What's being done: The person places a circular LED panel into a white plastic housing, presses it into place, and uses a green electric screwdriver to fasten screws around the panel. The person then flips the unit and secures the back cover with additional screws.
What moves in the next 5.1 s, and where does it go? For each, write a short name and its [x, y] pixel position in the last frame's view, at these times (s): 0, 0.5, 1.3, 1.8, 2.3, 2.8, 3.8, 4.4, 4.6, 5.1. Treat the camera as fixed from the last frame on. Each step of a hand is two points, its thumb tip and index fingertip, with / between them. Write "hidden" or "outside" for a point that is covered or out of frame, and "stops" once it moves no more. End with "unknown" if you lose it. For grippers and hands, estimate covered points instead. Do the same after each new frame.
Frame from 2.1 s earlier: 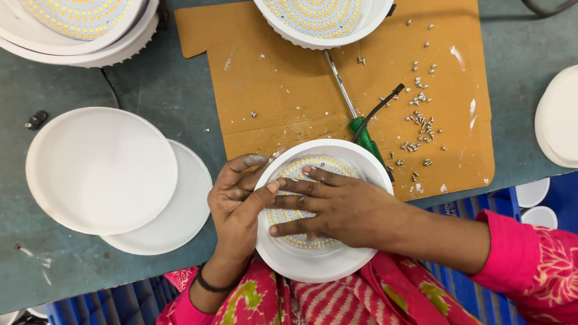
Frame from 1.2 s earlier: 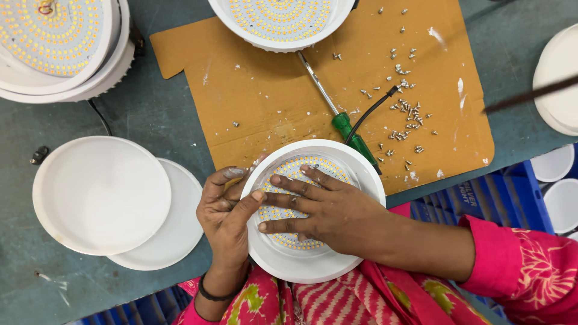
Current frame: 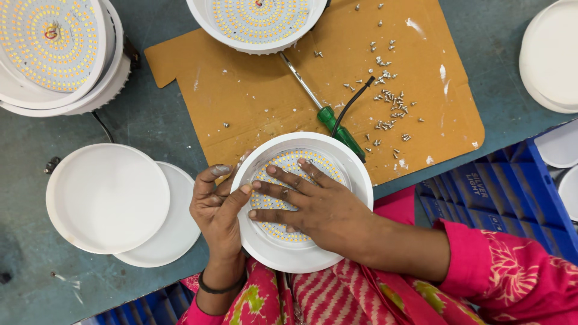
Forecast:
white round housing with LED panel: [303, 202] [291, 202] [308, 179] [320, 179] [324, 197] [328, 201] [326, 192] [322, 193] [323, 193] [328, 199]
left hand: [245, 188]/[227, 169] [234, 187]/[212, 170] [253, 160]/[234, 139] [271, 161]/[256, 141] [271, 181]/[256, 164] [275, 185]/[261, 173] [271, 176]/[253, 162] [268, 181]/[253, 173] [268, 180]/[249, 170] [273, 194]/[258, 188]
right hand: [292, 221]/[250, 216] [284, 220]/[241, 211] [291, 212]/[257, 189] [324, 220]/[273, 201] [330, 238]/[276, 225] [336, 240]/[283, 233] [327, 235]/[288, 220] [325, 232]/[286, 221] [325, 237]/[287, 220] [318, 241]/[296, 208]

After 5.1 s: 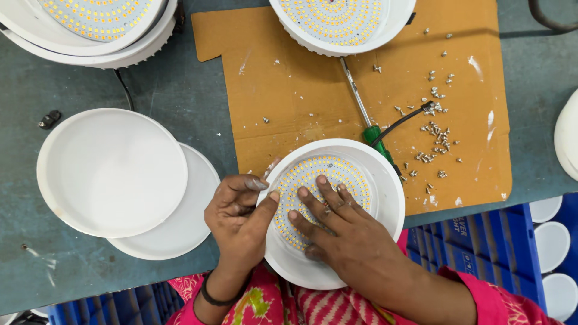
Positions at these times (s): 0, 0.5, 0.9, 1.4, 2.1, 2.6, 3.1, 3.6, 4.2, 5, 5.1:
white round housing with LED panel: [331, 213] [332, 217] [328, 178] [326, 177] [326, 177] [326, 177] [326, 165] [329, 167] [330, 172] [318, 186] [318, 186]
green electric screwdriver: outside outside outside outside outside [572, 41] outside outside outside outside outside
left hand: [273, 196]/[259, 186] [274, 198]/[261, 189] [266, 98]/[263, 85] [281, 45]/[266, 41] [343, 133]/[331, 124] [342, 137]/[333, 130] [332, 140]/[331, 113] [340, 150]/[328, 116] [336, 150]/[333, 110] [313, 46]/[292, 54] [353, 42]/[340, 35]
right hand: [308, 252]/[293, 215] [309, 256]/[296, 218] [316, 191]/[306, 174] unknown

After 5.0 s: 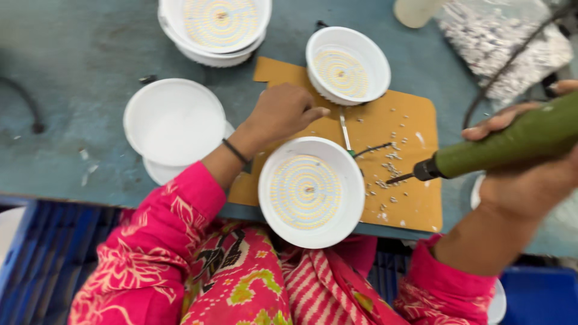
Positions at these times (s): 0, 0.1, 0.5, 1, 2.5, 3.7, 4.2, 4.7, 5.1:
white round housing with LED panel: [312, 192] [312, 192] [312, 192] [312, 192] [328, 184] [330, 184] [329, 185] [330, 182] [325, 181]
green electric screwdriver: [506, 144] [524, 151] [558, 171] [499, 197] [509, 226] [452, 215] [447, 212] [441, 209] [431, 195]
left hand: [323, 115]/[306, 116] [351, 119]/[343, 113] [358, 115]/[353, 120] [363, 121]/[356, 110] [320, 230]/[315, 229] [332, 235]/[323, 198] [332, 236]/[321, 196] [305, 227]/[292, 219] [296, 229]/[284, 215]
right hand: outside/[531, 122] outside/[542, 123] outside/[552, 142] outside/[519, 190] [509, 219]/[503, 213] outside/[471, 214] outside/[460, 215] outside/[445, 211] [562, 274]/[442, 159]

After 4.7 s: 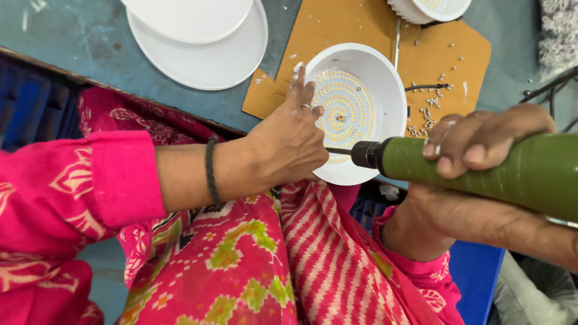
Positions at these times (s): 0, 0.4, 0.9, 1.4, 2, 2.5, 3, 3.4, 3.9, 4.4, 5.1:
white round housing with LED panel: [350, 114] [342, 111] [340, 115] [363, 115] [356, 115] [336, 129] [337, 131] [339, 130] [341, 129] [340, 97] [324, 104]
green electric screwdriver: [479, 167] [482, 150] [470, 140] [480, 144] [506, 157] [571, 61] [554, 57] [545, 58] [525, 115] [512, 148] [532, 138]
left hand: [308, 157]/[295, 145] [298, 157]/[286, 140] [301, 155]/[297, 139] [330, 159]/[319, 144] [316, 147]/[321, 132] [285, 173]/[296, 139] [291, 175]/[299, 140] [294, 179]/[302, 144] [342, 131]/[416, 75] [316, 49]/[300, 39] [348, 195]/[354, 126]
right hand: outside/[484, 170] outside/[513, 112] [576, 227]/[485, 92] [560, 239]/[460, 121] outside/[549, 122] outside outside outside outside outside outside

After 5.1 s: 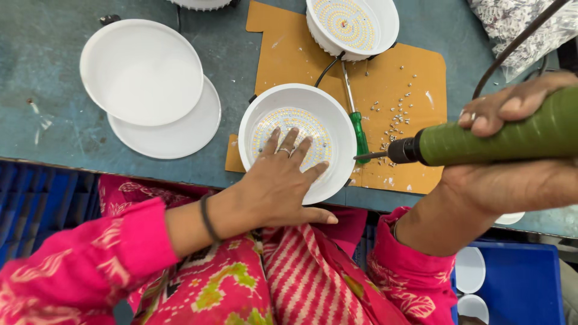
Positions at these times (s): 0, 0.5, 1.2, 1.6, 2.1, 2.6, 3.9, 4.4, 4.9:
white round housing with LED panel: [297, 144] [302, 156] [305, 159] stops
green electric screwdriver: [488, 137] [459, 131] [450, 125] [456, 121] [460, 120] [458, 125] [459, 130] stops
left hand: [334, 223]/[329, 158] [335, 249]/[324, 174] [335, 255]/[323, 181] [336, 250]/[324, 180] [335, 249]/[324, 180] [335, 248]/[325, 180] [341, 254]/[330, 180] [349, 255]/[331, 175] [338, 252]/[320, 183]
right hand: outside/[528, 111] outside/[497, 103] [573, 141]/[482, 98] outside/[487, 98] outside/[493, 98] outside/[490, 108] outside/[481, 123] outside/[480, 123] outside/[480, 128]

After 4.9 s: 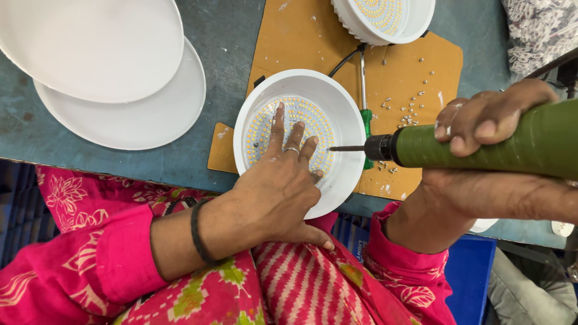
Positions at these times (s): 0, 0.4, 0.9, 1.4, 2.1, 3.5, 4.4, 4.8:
white round housing with LED panel: [300, 144] [299, 141] [296, 146] [296, 147] [299, 146] [305, 132] [310, 130] [315, 129]
green electric screwdriver: [474, 144] [480, 136] [472, 148] [483, 160] [477, 153] [455, 224] [443, 209] [449, 209]
left hand: [322, 250]/[309, 172] [322, 248]/[310, 168] [319, 253]/[317, 168] [327, 248]/[314, 170] [324, 240]/[314, 174] [307, 196]/[293, 186] [293, 210]/[296, 166] [303, 203]/[316, 138]
right hand: outside/[495, 147] outside/[544, 82] outside/[540, 109] outside/[516, 167] outside/[503, 135] [504, 252]/[503, 243] outside/[464, 214] outside/[454, 213]

